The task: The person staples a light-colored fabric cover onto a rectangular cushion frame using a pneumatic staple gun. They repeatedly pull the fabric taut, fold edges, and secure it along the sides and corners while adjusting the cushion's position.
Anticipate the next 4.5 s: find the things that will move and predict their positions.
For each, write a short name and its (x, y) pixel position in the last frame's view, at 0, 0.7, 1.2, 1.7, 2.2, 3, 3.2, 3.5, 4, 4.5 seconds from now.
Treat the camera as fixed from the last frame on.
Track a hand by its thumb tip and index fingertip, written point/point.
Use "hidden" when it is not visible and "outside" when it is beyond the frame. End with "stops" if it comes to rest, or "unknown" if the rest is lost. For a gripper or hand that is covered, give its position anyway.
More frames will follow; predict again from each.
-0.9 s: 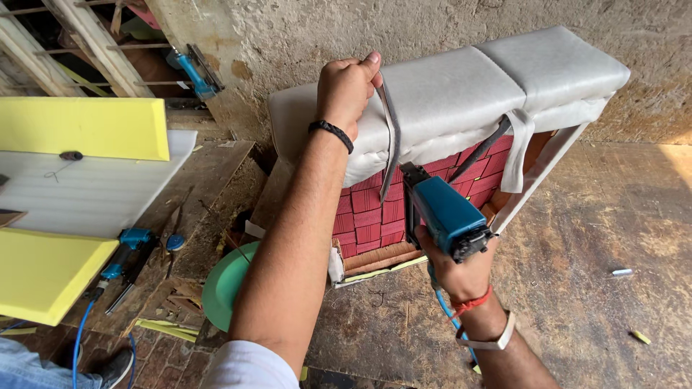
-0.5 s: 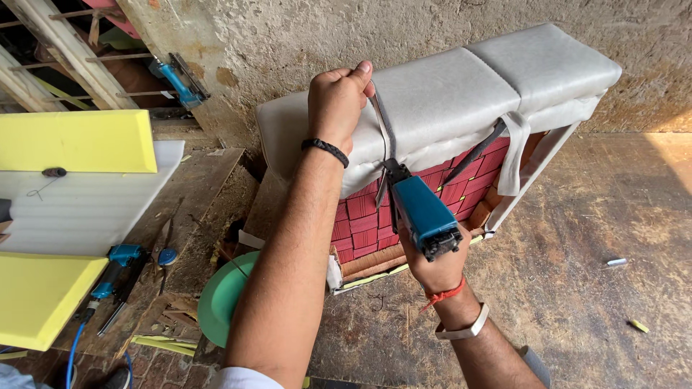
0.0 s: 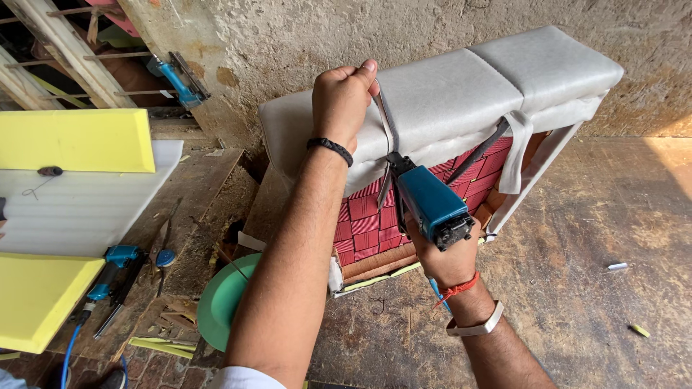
blue pneumatic staple gun: (429, 203) (434, 214) (450, 236) (453, 298) (450, 332) (450, 332) (450, 332) (450, 332) (450, 332) (468, 321)
left hand: (373, 61)/(376, 91) (379, 61)/(381, 91) (385, 68)/(382, 95) (389, 217)/(383, 222) (331, 338)/(325, 331) (272, 377)/(279, 377) (293, 378)/(298, 378) (315, 381)/(320, 379) (339, 379)/(345, 376) (423, 358)/(426, 355)
right hand: (409, 219)/(415, 210) (411, 225)/(418, 217) (432, 251)/(440, 238) (455, 321)/(452, 295) (399, 287)/(396, 271) (317, 367)/(317, 349) (340, 387)/(340, 368) outside/(361, 373) (421, 378)/(424, 360) (476, 354)/(478, 325)

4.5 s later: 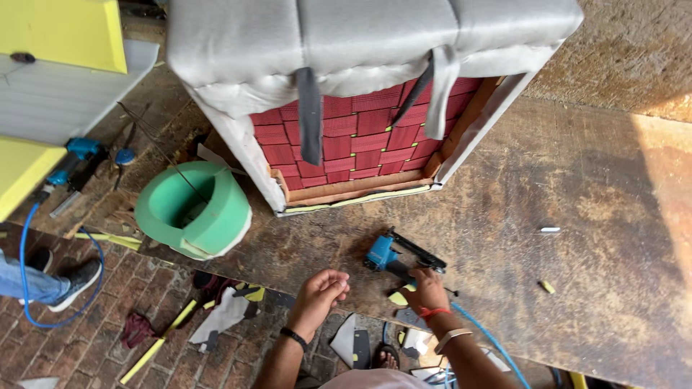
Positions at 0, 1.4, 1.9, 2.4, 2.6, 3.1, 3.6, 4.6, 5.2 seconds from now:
blue pneumatic staple gun: (398, 259) (478, 258) (526, 248) (536, 247) (541, 247) (541, 247) (541, 247) (541, 247) hidden
light gray upholstered cushion frame: (357, 92) (359, 83) (364, 106) (398, 254) (391, 261) (369, 236) (365, 243) (352, 223) (352, 223)
left hand: (340, 280)/(345, 279) (321, 84)/(285, 27) (336, 137)/(293, 89) (351, 333)/(365, 347) (364, 382)/outside (338, 378)/(343, 356) (326, 306)/(309, 290) (318, 300)/(310, 286) (294, 303)/(294, 289)
right hand: (401, 290)/(411, 266) (433, 231)/(438, 213) (513, 243)/(518, 232) (583, 283)/(588, 249) (554, 359)/(558, 329) (497, 335)/(505, 319) (402, 241)/(416, 206) (373, 196)/(383, 168) (317, 154)/(319, 129)

